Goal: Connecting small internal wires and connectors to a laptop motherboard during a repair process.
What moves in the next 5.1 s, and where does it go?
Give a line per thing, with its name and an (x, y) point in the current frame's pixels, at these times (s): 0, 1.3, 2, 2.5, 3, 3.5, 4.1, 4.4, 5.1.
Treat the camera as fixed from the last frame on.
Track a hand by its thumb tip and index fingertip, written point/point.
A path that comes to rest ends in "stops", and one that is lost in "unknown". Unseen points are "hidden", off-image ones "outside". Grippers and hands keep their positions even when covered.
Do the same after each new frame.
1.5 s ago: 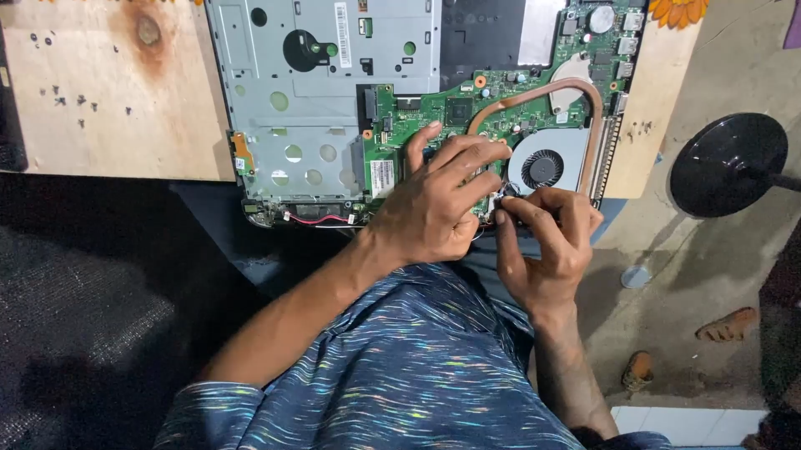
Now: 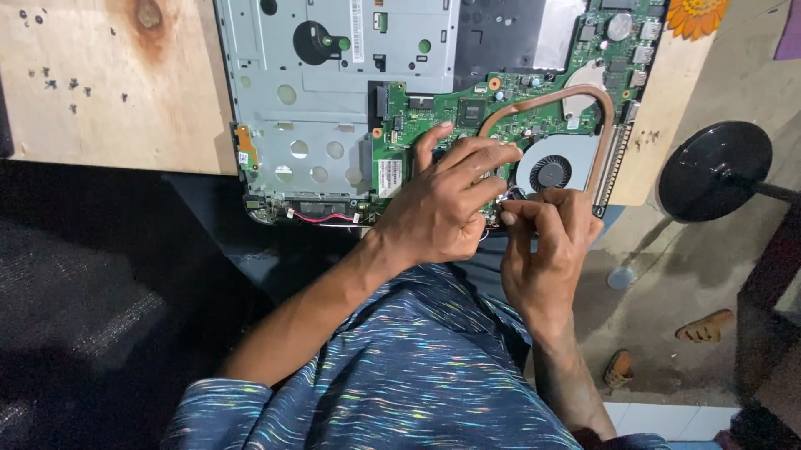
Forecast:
left hand: (473, 204)/(498, 195) (478, 215)/(504, 201) (472, 210)/(506, 199) (499, 228)/(512, 191) (502, 214)/(509, 141) (502, 208)/(507, 141) (498, 193)/(507, 180) (501, 193)/(509, 187) (505, 185)/(505, 185)
right hand: (509, 216)/(509, 208) (480, 275)/(496, 221) (499, 266)/(514, 238) (594, 204)/(606, 200) (604, 176)/(614, 164) (601, 176)/(616, 163) (607, 163)/(614, 156) stops

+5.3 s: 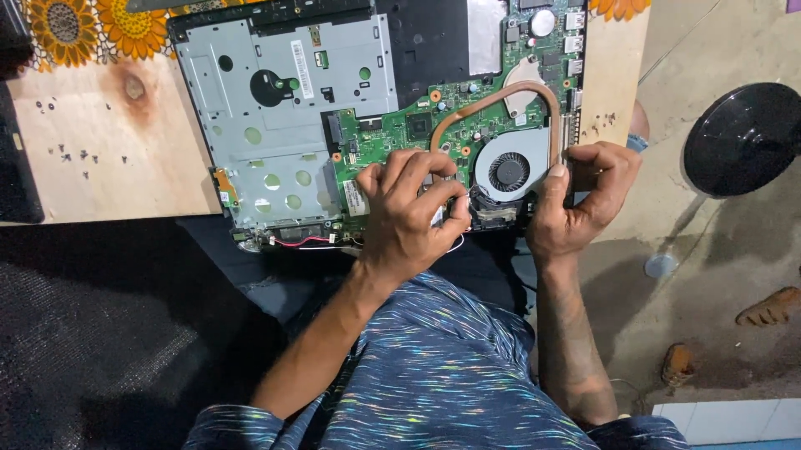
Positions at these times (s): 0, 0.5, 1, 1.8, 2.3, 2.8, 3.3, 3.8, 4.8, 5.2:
left hand: (461, 194)/(459, 196) (462, 195)/(461, 199) (459, 194)/(459, 201) (460, 196)/(459, 200) (460, 195)/(460, 203) (459, 193)/(460, 203) (456, 195)/(458, 202) (460, 198)/(454, 201) (451, 190)/(442, 198) (444, 186)/(440, 197)
right hand: (560, 159)/(571, 151) (563, 160)/(572, 149) (562, 159)/(571, 149) (560, 160)/(571, 149) (563, 160)/(572, 149) (560, 159)/(570, 150) (559, 160)/(571, 149) (491, 184)/(494, 168) (468, 203)/(475, 188) (468, 208)/(477, 197)

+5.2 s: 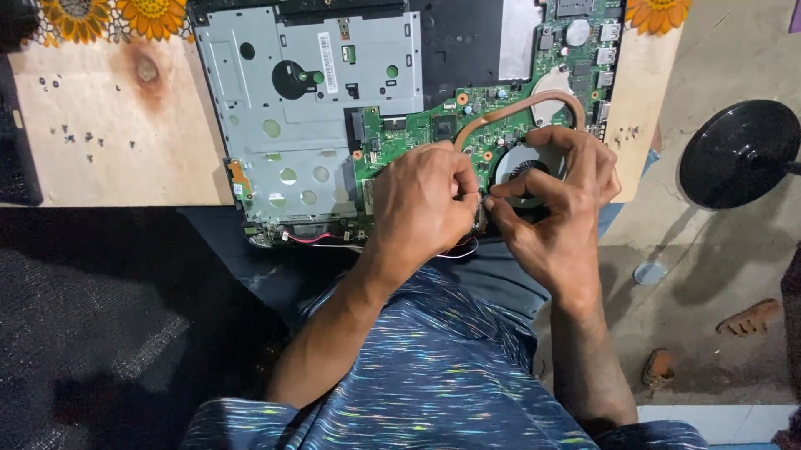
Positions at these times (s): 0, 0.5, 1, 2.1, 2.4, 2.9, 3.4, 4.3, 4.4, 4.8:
left hand: (465, 189)/(461, 200) (469, 193)/(464, 201) (454, 226)/(462, 213) (453, 249)/(452, 240) (456, 243)/(455, 242) (449, 250)/(450, 261) (460, 242)/(459, 239) (467, 227)/(463, 238) (464, 225)/(460, 234) (466, 226)/(457, 235)
right hand: (489, 212)/(498, 202) (487, 209)/(495, 196) (478, 245)/(481, 228) (474, 242)/(474, 237) (475, 239)/(476, 234) (473, 243)/(475, 236) (471, 240)/(474, 236) (474, 244)/(476, 236) stops

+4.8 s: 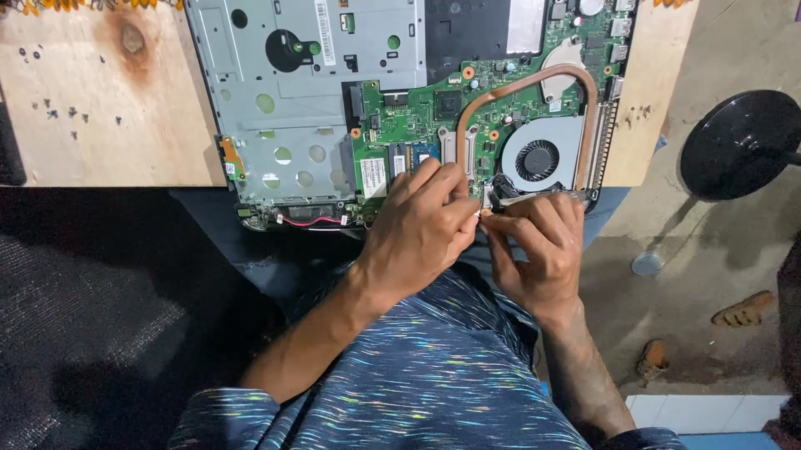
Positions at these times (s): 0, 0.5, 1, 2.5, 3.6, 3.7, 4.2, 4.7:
thin red and black wire with connector: (479, 221) (481, 222) (483, 222) (481, 224) (453, 235) (454, 234) (447, 236) (446, 237)
left hand: (471, 206)/(462, 216) (472, 208)/(467, 216) (478, 209)/(468, 215) (460, 215)/(459, 218) (429, 217)/(437, 211) (414, 201)/(432, 198) (428, 200)/(436, 192) (405, 188)/(431, 188)
right hand: (484, 222)/(485, 219) (480, 218)/(487, 219) (481, 224)/(486, 217) (504, 220)/(501, 216) (468, 228)/(473, 239) (474, 227)/(477, 236) (463, 218)/(469, 215) (469, 213)/(471, 211)

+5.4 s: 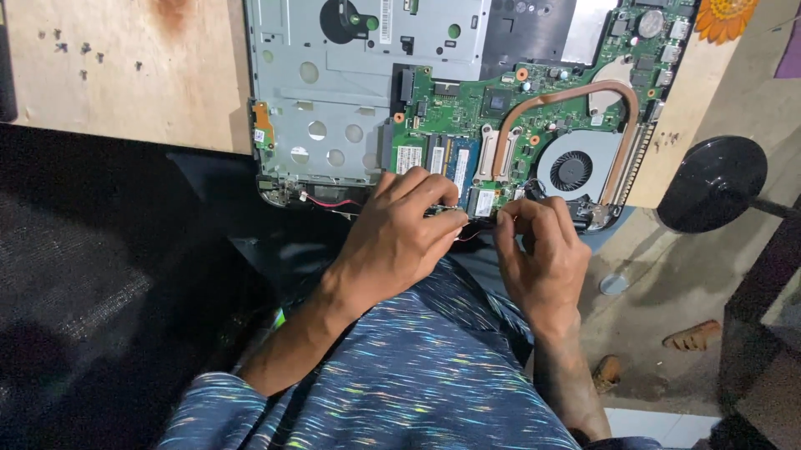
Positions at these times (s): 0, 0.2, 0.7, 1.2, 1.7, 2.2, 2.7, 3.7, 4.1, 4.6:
thin white antenna wire: (343, 212) (343, 212) (343, 212) (343, 212) (343, 212) (343, 212) (343, 212) (343, 212) (389, 222) (392, 230)
left hand: (459, 220)/(457, 223) (458, 220)/(461, 220) (462, 218)/(453, 222) (467, 208)/(454, 220) (467, 208)/(453, 218) (465, 211)/(456, 217) (465, 213)/(454, 216) (404, 292)/(402, 295) (416, 235)/(418, 236) (422, 244)/(431, 247)
right hand: (505, 214)/(507, 210) (501, 219)/(505, 213) (496, 216)/(501, 210) (495, 219)/(496, 212) (495, 229)/(492, 225) (490, 217)/(494, 222) (498, 223)/(499, 218) (468, 247)/(467, 235) (471, 259)/(465, 250) (460, 284)/(455, 279)

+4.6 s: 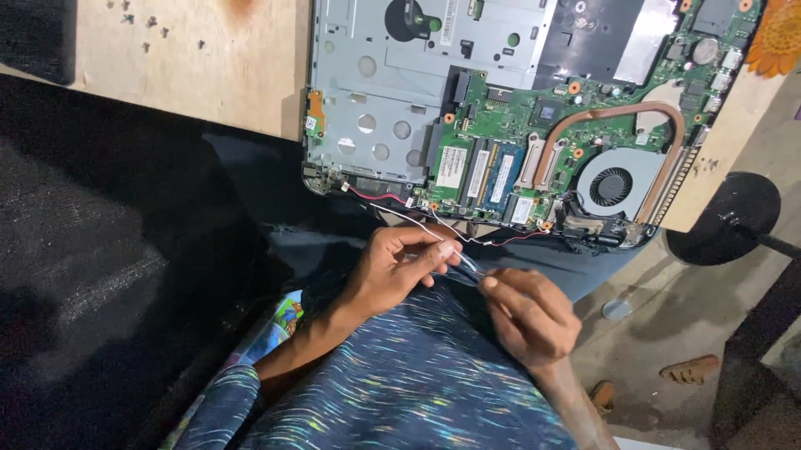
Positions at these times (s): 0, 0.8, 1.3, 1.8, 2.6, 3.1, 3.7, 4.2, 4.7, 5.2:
thin white antenna wire: (425, 229) (426, 216) (420, 212) (406, 209) (413, 210) (420, 211) (427, 207) stops
left hand: (450, 247)/(456, 251) (420, 213)/(427, 210) (418, 214)/(427, 201) (427, 219)/(430, 218) (422, 217)/(426, 220) (427, 210)/(432, 205) (428, 202)/(428, 199) (427, 206)/(434, 205) (429, 206)/(434, 202) (426, 200)/(432, 201)
right hand: (485, 289)/(481, 284) (450, 241)/(448, 227) (454, 224)/(444, 213) (441, 222)/(432, 211) (438, 211)/(437, 207) stops

